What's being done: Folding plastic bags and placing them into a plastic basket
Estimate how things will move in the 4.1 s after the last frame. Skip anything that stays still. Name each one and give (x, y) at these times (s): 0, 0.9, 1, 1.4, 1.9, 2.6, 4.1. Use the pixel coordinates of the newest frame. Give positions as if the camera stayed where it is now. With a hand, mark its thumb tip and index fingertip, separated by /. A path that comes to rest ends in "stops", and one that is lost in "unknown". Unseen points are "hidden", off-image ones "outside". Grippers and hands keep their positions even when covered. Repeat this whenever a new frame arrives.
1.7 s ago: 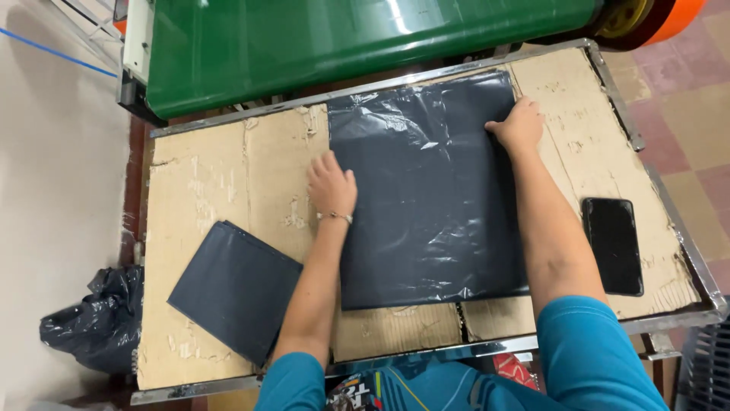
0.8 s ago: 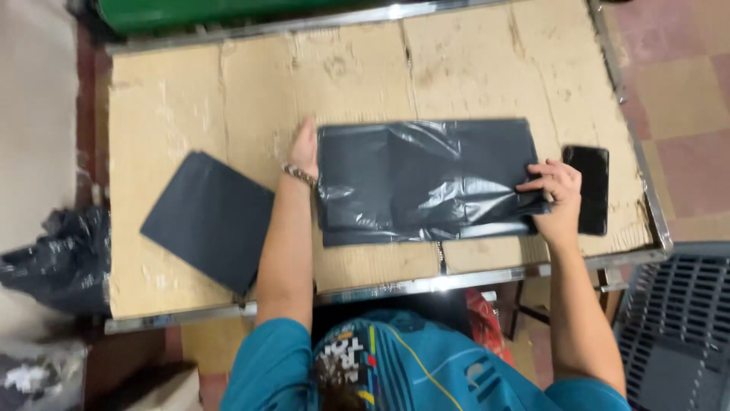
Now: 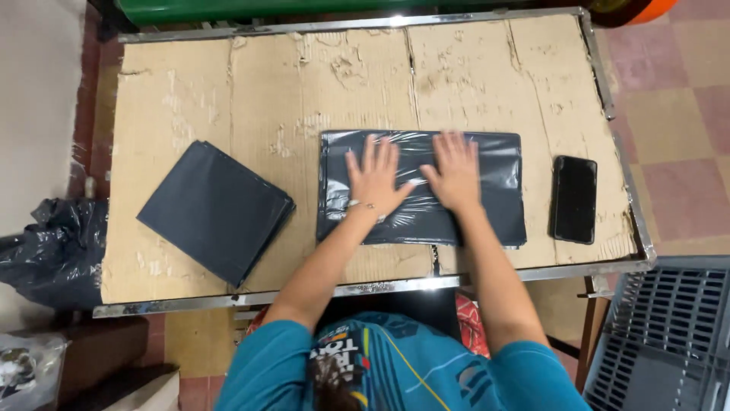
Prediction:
black plastic bag: (420, 188) (466, 203) (468, 202) (474, 203) (301, 213) (218, 206) outside
left hand: (412, 186)/(397, 147) (423, 156)/(420, 171) (422, 176)/(408, 175) (442, 169)/(431, 154) (230, 215)/(203, 213) (171, 171)/(152, 162) (428, 283)/(437, 252)
right hand: (424, 163)/(436, 134) (499, 247)/(483, 241) (502, 245)/(483, 241) (497, 253)/(489, 256) (361, 222)/(365, 212) (267, 213)/(279, 185) outside

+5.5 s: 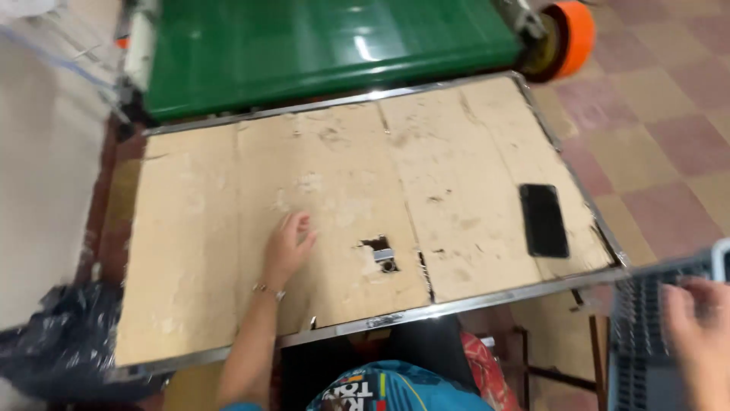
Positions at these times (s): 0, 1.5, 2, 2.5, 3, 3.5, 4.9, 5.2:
black plastic bag: hidden hidden hidden (226, 24) (219, 93) (174, 274) (254, 209) (265, 212)
left hand: (313, 231)/(307, 216) (308, 219)/(307, 221) (262, 126)/(269, 133) (221, 103)/(241, 111) (199, 181)/(203, 195) outside (230, 262)/(208, 252) (282, 221)/(264, 198)
right hand: (619, 273)/(636, 268) (401, 197)/(403, 189) (405, 116)/(403, 115) (403, 70)/(397, 88) (377, 198)/(374, 202) (309, 304)/(317, 299) (342, 212)/(348, 185) (302, 143)/(304, 114)

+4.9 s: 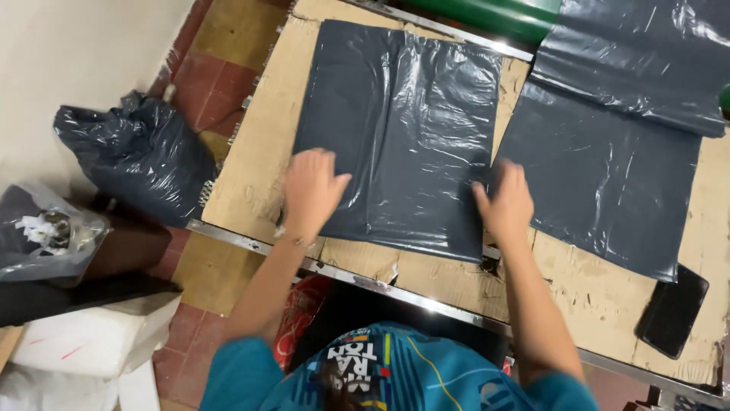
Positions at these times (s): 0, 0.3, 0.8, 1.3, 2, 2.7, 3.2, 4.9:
black plastic bag: (399, 139) (389, 138) (390, 145) (393, 185) (398, 195) (405, 202) (365, 186) (350, 174)
black plastic bag: (622, 131) (622, 131) (622, 131) (622, 131) (622, 131) (622, 131) (625, 196) (598, 243)
left hand: (346, 179)/(332, 159) (410, 162)/(403, 128) (312, 83)/(347, 95) (317, 135)/(299, 117) (340, 230)/(326, 175) (338, 155)/(349, 183) (356, 148)/(346, 119) (510, 156)/(487, 160)
right hand: (475, 186)/(499, 163) (462, 83)/(485, 49) (467, 103)/(475, 96) (458, 241)/(456, 225) (446, 185)/(470, 158) (423, 246)/(413, 242) (525, 230)/(549, 206) outside

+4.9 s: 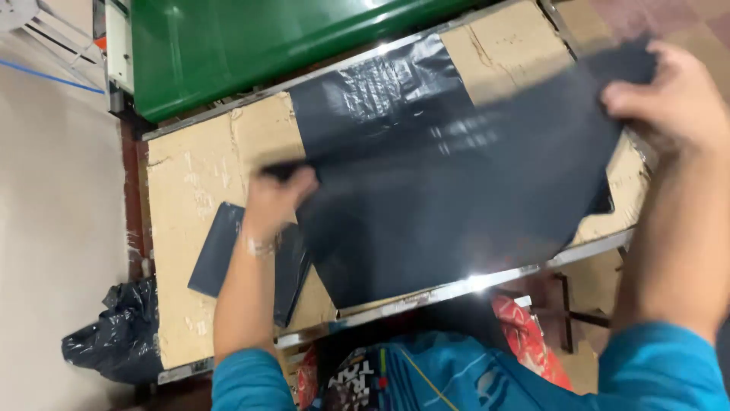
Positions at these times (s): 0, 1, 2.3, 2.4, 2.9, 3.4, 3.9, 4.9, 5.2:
black plastic bag: (445, 183) (399, 157) (413, 195) (414, 194) (460, 208) (489, 188) (498, 193) (264, 253) (251, 258)
left hand: (311, 176)/(305, 188) (384, 157)/(370, 121) (369, 243)/(350, 230) (376, 280)/(370, 264) (454, 199)/(445, 210) (430, 174)/(417, 180) (450, 192)/(439, 186) (200, 250)/(180, 245) (243, 254)/(208, 237)
right hand: outside (433, 87)/(459, 77) (517, 235)/(501, 204) (485, 248)/(465, 204) (468, 270)/(456, 261) (531, 225)/(512, 225) (513, 221)/(518, 215) (282, 270)/(299, 236) (245, 352)/(227, 323)

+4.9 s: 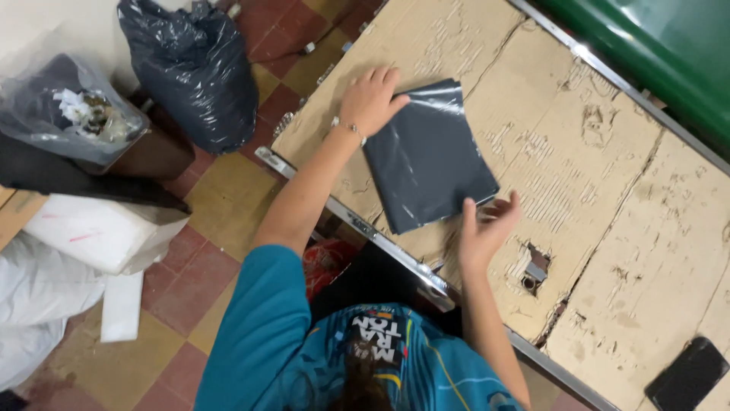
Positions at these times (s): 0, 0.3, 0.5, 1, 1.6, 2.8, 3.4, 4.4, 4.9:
black plastic bag: (431, 155) (431, 149) (433, 146) (463, 195) outside outside hidden hidden hidden
left hand: (409, 98)/(397, 72) (431, 142)/(428, 96) (430, 140)/(427, 95) (470, 153)/(478, 132) (646, 365)/(656, 345) (566, 273)/(577, 265) (514, 203)/(517, 193) (517, 209)/(517, 208) (520, 202)/(518, 200)
right hand: (470, 200)/(512, 192) (371, 217)/(380, 180) (373, 216)/(382, 178) (482, 215)/(542, 179) outside outside (665, 357)/(700, 357) (575, 240)/(596, 230) (585, 239)/(601, 231)

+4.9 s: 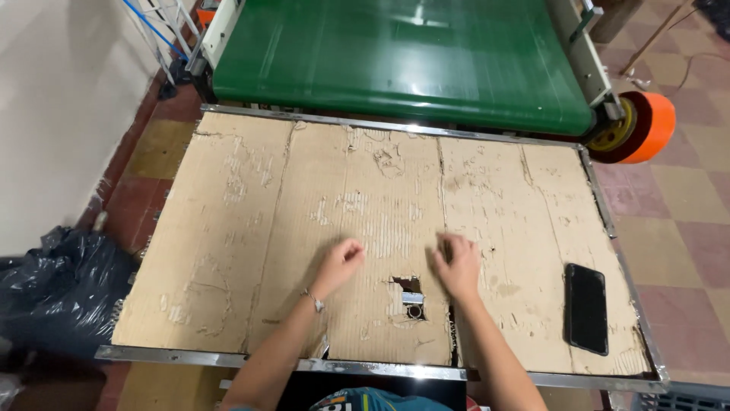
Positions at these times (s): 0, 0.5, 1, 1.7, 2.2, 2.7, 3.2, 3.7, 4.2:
black plastic bag: hidden hidden (317, 45) (287, 180) (253, 303) (295, 222) (294, 226) (300, 225) (302, 224)
left hand: (364, 254)/(363, 253) (332, 138)/(332, 146) (301, 102)/(315, 112) (222, 283)/(222, 272) (166, 320)/(150, 338) (209, 303)/(183, 310) (205, 315)/(192, 321) (324, 239)/(312, 210) (323, 235)/(310, 208)
right hand: (431, 251)/(437, 237) (468, 167)/(464, 164) (478, 120)/(461, 131) (364, 286)/(393, 249) (389, 364)/(387, 336) (381, 245)/(401, 230) (393, 298)/(403, 276) (360, 178)/(390, 158) (363, 165)/(387, 155)

